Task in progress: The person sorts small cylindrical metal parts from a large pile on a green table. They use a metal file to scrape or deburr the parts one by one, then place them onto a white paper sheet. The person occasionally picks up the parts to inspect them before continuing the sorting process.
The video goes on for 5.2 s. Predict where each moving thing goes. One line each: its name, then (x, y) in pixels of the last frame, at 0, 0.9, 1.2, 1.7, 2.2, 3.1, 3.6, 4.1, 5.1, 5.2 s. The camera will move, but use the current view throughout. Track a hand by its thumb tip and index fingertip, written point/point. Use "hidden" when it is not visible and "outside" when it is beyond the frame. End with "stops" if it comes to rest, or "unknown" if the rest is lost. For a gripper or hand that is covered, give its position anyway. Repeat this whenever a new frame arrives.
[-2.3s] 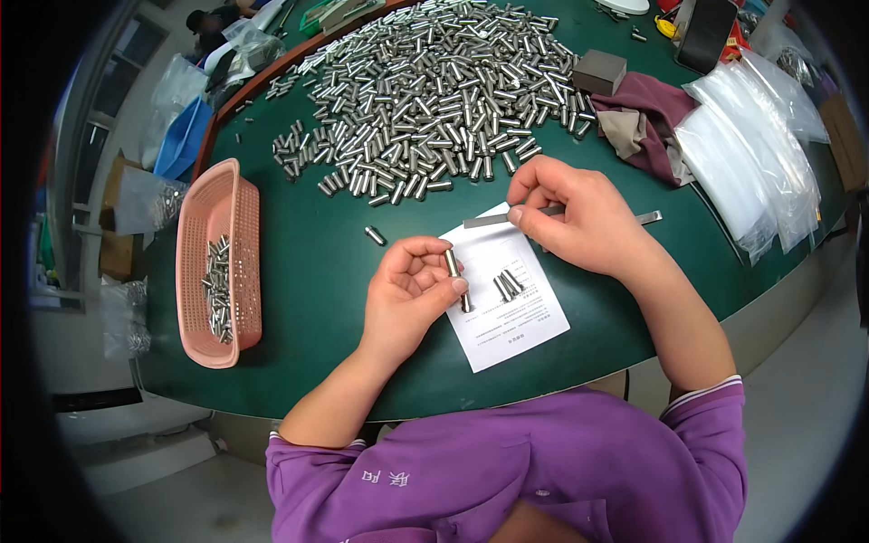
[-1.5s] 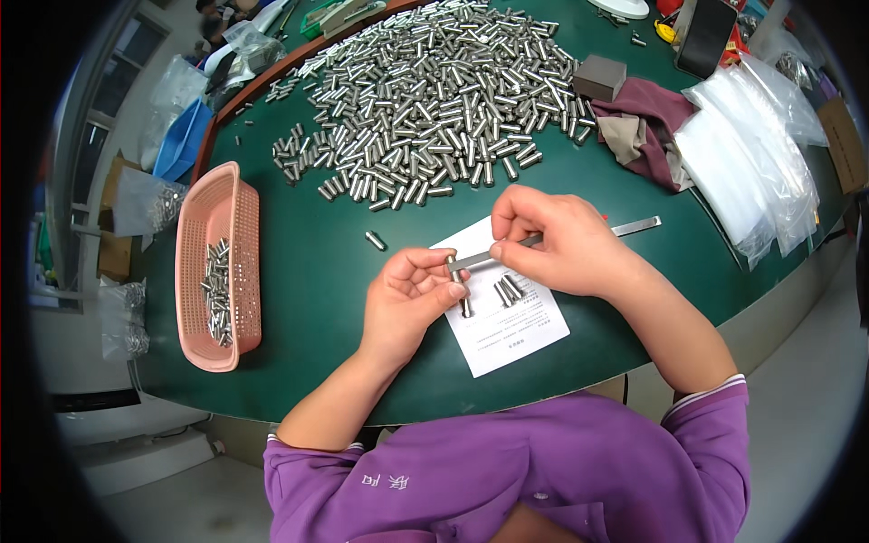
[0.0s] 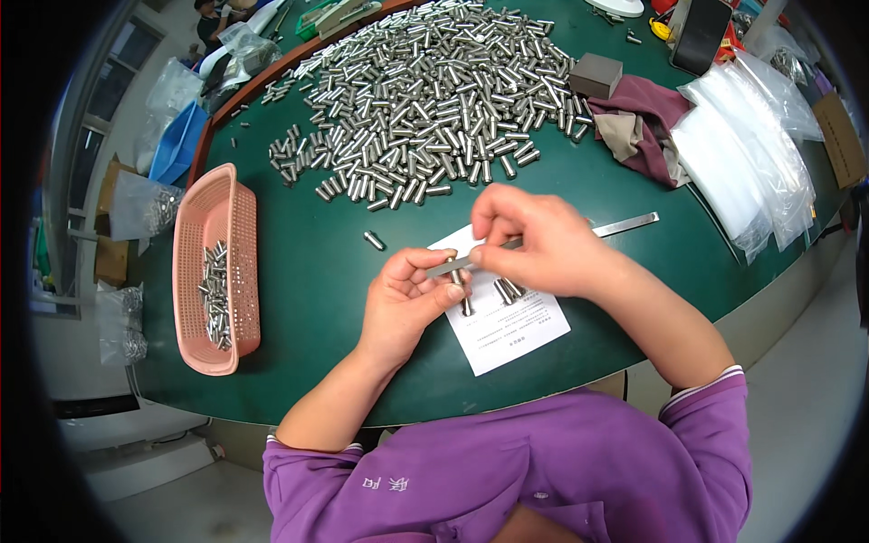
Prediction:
flat metal file with red handle: (505, 248) (537, 200) (537, 199) (519, 231) (519, 242) (501, 247) (520, 231) (557, 198) (549, 203) (549, 203)
small steel cylindrical pin: (455, 271) (434, 250) (436, 246) (443, 252) (459, 263) (458, 261) (444, 257) (456, 304) stops
small steel cylindrical pin: (511, 289) (511, 289) (511, 289) (511, 289) (511, 289) (511, 289) (511, 289) (511, 289) (487, 298) (483, 299)
small steel cylindrical pin: (517, 286) (517, 286) (517, 286) (517, 286) (517, 286) (517, 286) (517, 286) (517, 286) (494, 294) (489, 295)
left hand: (459, 288)/(448, 256) (427, 264)/(433, 228) (428, 258)/(432, 223) (438, 263)/(440, 228) (456, 278)/(459, 239) (454, 274)/(454, 237) (443, 267)/(442, 231) (451, 322)/(455, 291) (470, 332)/(460, 251) (467, 333)/(458, 251)
right hand: (480, 258)/(488, 235) (523, 199)/(533, 181) (523, 199)/(533, 182) (497, 234)/(507, 210) (490, 248)/(501, 224) (488, 251)/(499, 223) (495, 240)/(503, 212) (541, 206)/(539, 197) (529, 303)/(519, 290) (526, 305)/(515, 291)

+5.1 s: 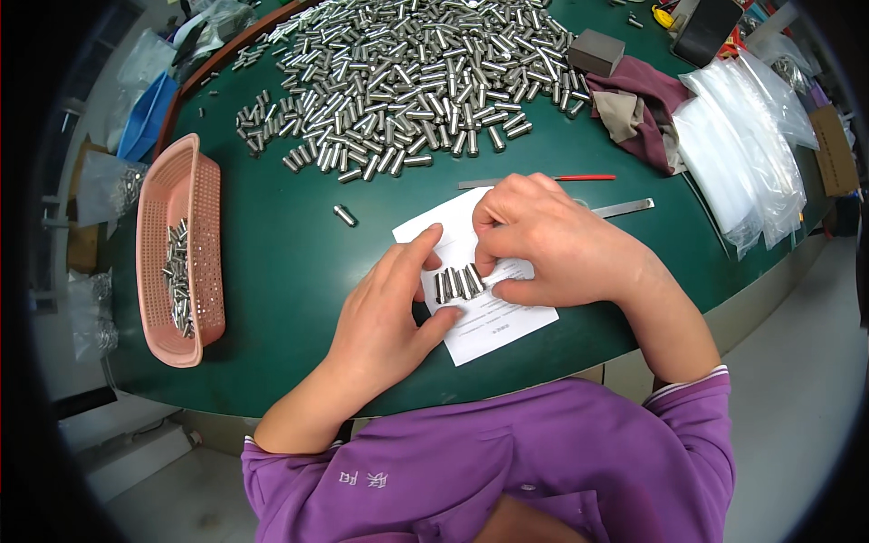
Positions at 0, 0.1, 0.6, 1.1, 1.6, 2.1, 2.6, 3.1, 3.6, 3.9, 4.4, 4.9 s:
flat steel scraper with pink wrapped grip: (592, 214) (592, 214) (592, 214) (592, 214) (592, 214) (592, 214) (592, 214) (584, 218) (588, 193) (534, 215) (549, 211) (558, 226)
small steel cylindrical pin: (440, 288) (436, 289) (428, 288) (438, 286) (437, 286) (442, 285) (460, 278) (461, 282) (471, 311) (472, 304) stops
small steel cylindrical pin: (449, 284) (445, 285) (439, 284) (449, 284) (449, 285) (460, 285) (472, 276) (475, 281) (482, 307) (492, 291) stops
small steel cylindrical pin: (459, 284) (459, 284) (459, 284) (459, 284) (459, 284) (469, 280) (481, 271) (483, 276) (488, 297) (495, 281) stops
small steel cylindrical pin: (468, 281) (464, 282) (458, 285) (468, 282) (469, 281) (476, 275) (487, 265) (491, 270) (486, 289) (497, 271) stops
small steel cylindrical pin: (477, 277) (472, 278) (464, 282) (475, 278) (476, 277) (483, 270) (495, 260) (499, 262) (476, 287) (479, 279) (488, 268) (499, 260)
left hand: (448, 317)/(439, 228) (444, 317)/(436, 228) (444, 313)/(441, 239) (457, 312)/(451, 246) (454, 305)/(443, 267) (465, 313)/(458, 267) (457, 309)/(470, 254) (438, 284)/(488, 246) (460, 309)/(468, 256) (455, 278)/(458, 262) (463, 266)/(466, 256) (466, 262)/(465, 255)
right hand: (512, 286)/(503, 273) (509, 288)/(499, 274) (504, 293)/(490, 278) (511, 283)/(501, 268) (508, 282)/(501, 267) (503, 281)/(505, 253) (513, 271)/(512, 246) (558, 240)/(543, 215) (572, 212)/(570, 172) (527, 210)/(511, 170) (496, 160)/(507, 181) (581, 132)/(544, 232)

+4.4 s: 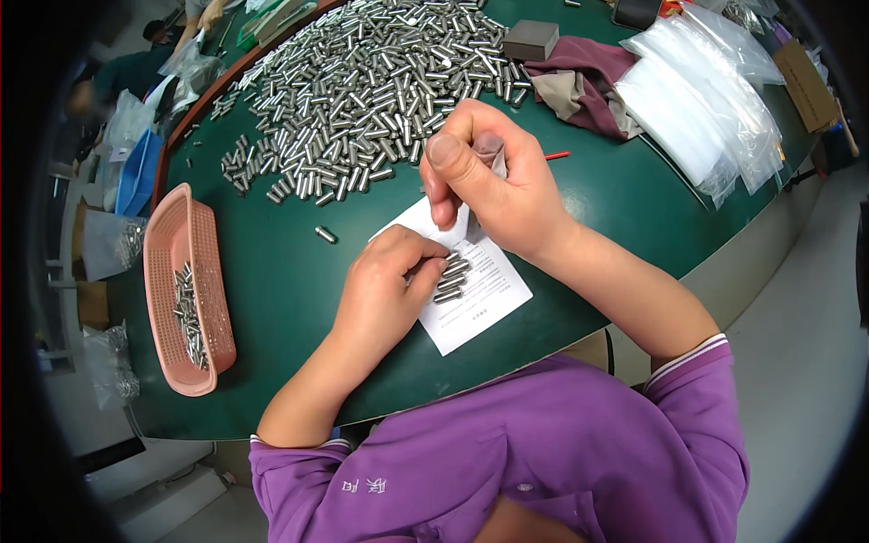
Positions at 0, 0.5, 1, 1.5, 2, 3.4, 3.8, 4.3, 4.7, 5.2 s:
flat steel scraper with pink wrapped grip: (482, 194) (489, 203) (492, 204) (511, 206) (510, 205) (510, 222) (506, 232) (528, 236) (538, 190) (546, 199)
small steel cylindrical pin: (448, 296) (448, 296) (448, 296) (448, 296) (448, 296) (443, 286) (457, 279) (454, 282) (461, 286) (446, 292)
left hand: (438, 264)/(439, 255) (439, 260)/(438, 254) (441, 261)/(438, 256) (441, 266)/(441, 244) (446, 269)/(448, 249) (442, 294)/(431, 282) (450, 290)/(436, 283) (451, 292)/(441, 263) (453, 300)/(437, 215) (433, 287)/(412, 206)
right hand: (422, 159)/(444, 176) (486, 116)/(482, 214) (472, 131)/(482, 214) (525, 118)/(504, 219) (516, 125)/(503, 220) (513, 132)/(506, 218) (506, 152)/(499, 239) (496, 171)/(491, 225) (490, 216)/(490, 200) (496, 285)/(484, 261)

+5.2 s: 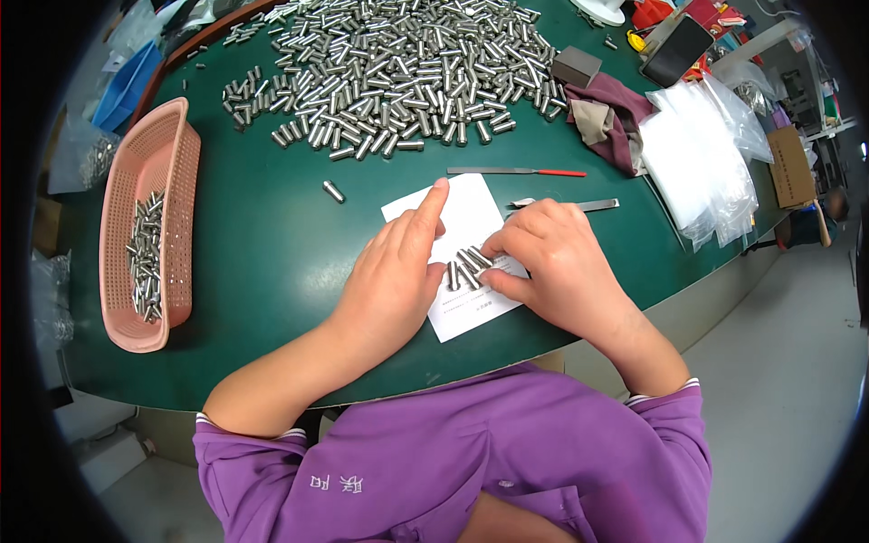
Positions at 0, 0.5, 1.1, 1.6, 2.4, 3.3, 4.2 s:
flat metal file with red handle: (517, 171) (517, 171) (517, 171) (517, 171) (520, 170) (495, 217) (472, 217)
small steel cylindrical pin: (452, 277) (441, 280) (461, 276) (461, 276) (449, 236) (449, 235) (441, 231)
small steel cylindrical pin: (466, 276) (454, 279) (474, 269) (439, 257) stops
left hand: (433, 271)/(443, 183) (439, 303)/(447, 205) (455, 301)/(457, 197) (465, 303)/(459, 197) (448, 259)/(425, 176) (451, 253)/(443, 221) (442, 247)/(434, 215)
right hand: (499, 280)/(496, 254) (478, 295)/(465, 261) (504, 285)/(493, 246) (507, 284)/(498, 247) (516, 189)/(517, 165) (485, 219)/(489, 209) (472, 216)/(477, 208)

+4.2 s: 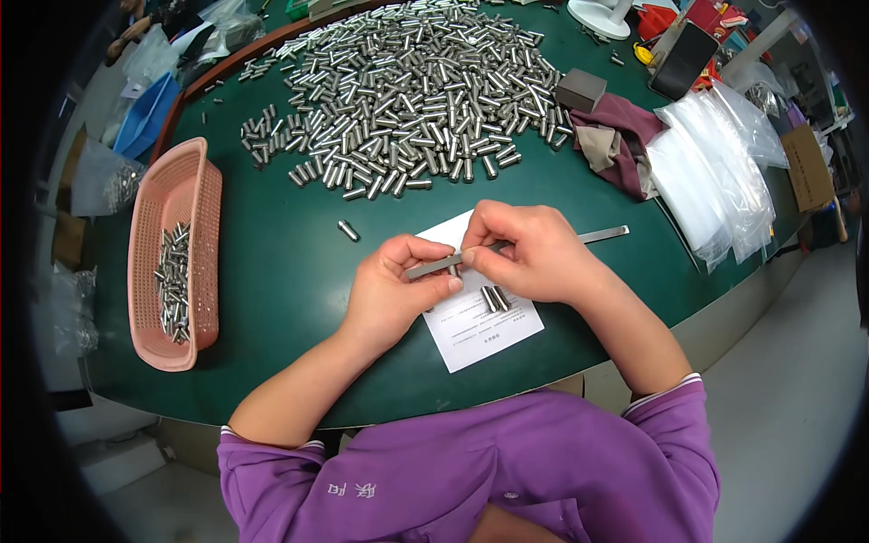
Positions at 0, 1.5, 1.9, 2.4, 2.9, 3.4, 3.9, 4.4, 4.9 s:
flat metal file with red handle: (481, 252) (512, 231) (480, 244) (516, 229) (503, 226) (520, 207) stops
small steel cylindrical pin: (452, 266) (436, 254) (441, 261) (445, 254) (430, 244) (416, 241) (428, 299) (457, 306) (462, 304)
small steel cylindrical pin: (438, 301) (438, 301) (438, 301) (438, 301) (438, 301) (438, 301) (450, 299) (467, 308) (458, 300)
left hand: (453, 281)/(445, 251) (441, 267)/(434, 237) (448, 270)/(438, 242) (434, 256)/(435, 236) (425, 243)/(436, 223) (413, 241)/(419, 217) (434, 313)/(440, 285) (455, 331)/(464, 254) (466, 324)/(464, 236)
right hand: (479, 252)/(485, 243) (506, 230)/(512, 224) (472, 248)/(478, 240) (506, 231)/(512, 225) (495, 229)/(502, 221) (517, 205)/(522, 205) (515, 204)/(520, 196) stops

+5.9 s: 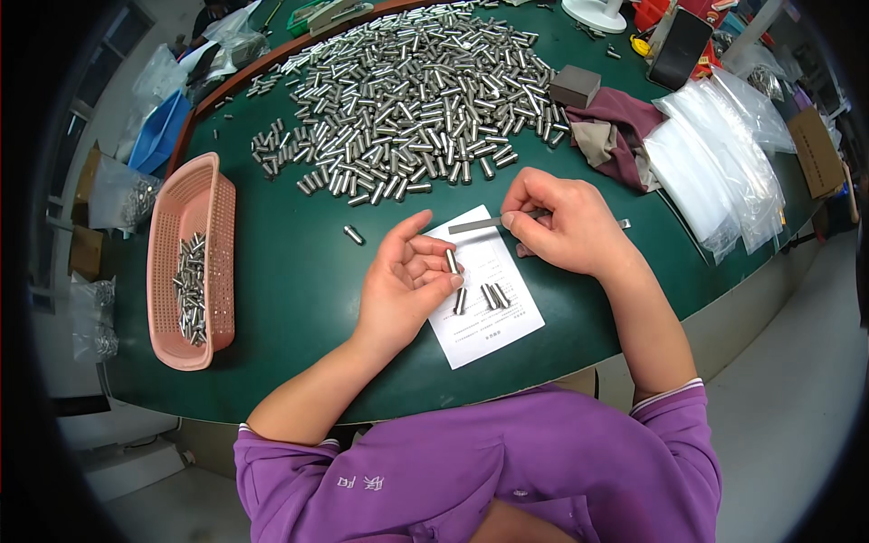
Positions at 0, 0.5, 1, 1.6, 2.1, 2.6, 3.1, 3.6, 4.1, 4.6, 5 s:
flat metal file with red handle: (516, 217) (492, 247) (523, 235) (509, 239) (513, 242) (513, 243) (540, 196) (536, 205) stops
small steel cylindrical pin: (452, 262) (456, 271) (457, 271) (452, 270) (453, 274) (455, 272) (445, 264) (438, 300) (464, 308) (484, 309) (484, 309)
small steel cylindrical pin: (460, 301) hidden hidden hidden hidden hidden hidden (448, 306) (473, 305) (492, 305) (492, 305)
left hand: (454, 280)/(426, 211) (460, 285)/(425, 210) (464, 288)/(428, 211) (458, 286)/(424, 216) (460, 288)/(423, 217) (464, 286)/(425, 213) (447, 280)/(425, 215) (438, 322)/(449, 288) (467, 332)/(474, 262) (484, 335)/(481, 242) (461, 334)/(459, 244)
right hand: (511, 218)/(518, 214) (486, 248)/(490, 244) (523, 234)/(526, 231) (498, 242)/(502, 239) (501, 242)/(504, 239) (504, 245)/(507, 241) (523, 202)/(526, 199) (490, 316)/(489, 284) (499, 320)/(493, 289) (531, 309)/(525, 277) (529, 308)/(516, 280)

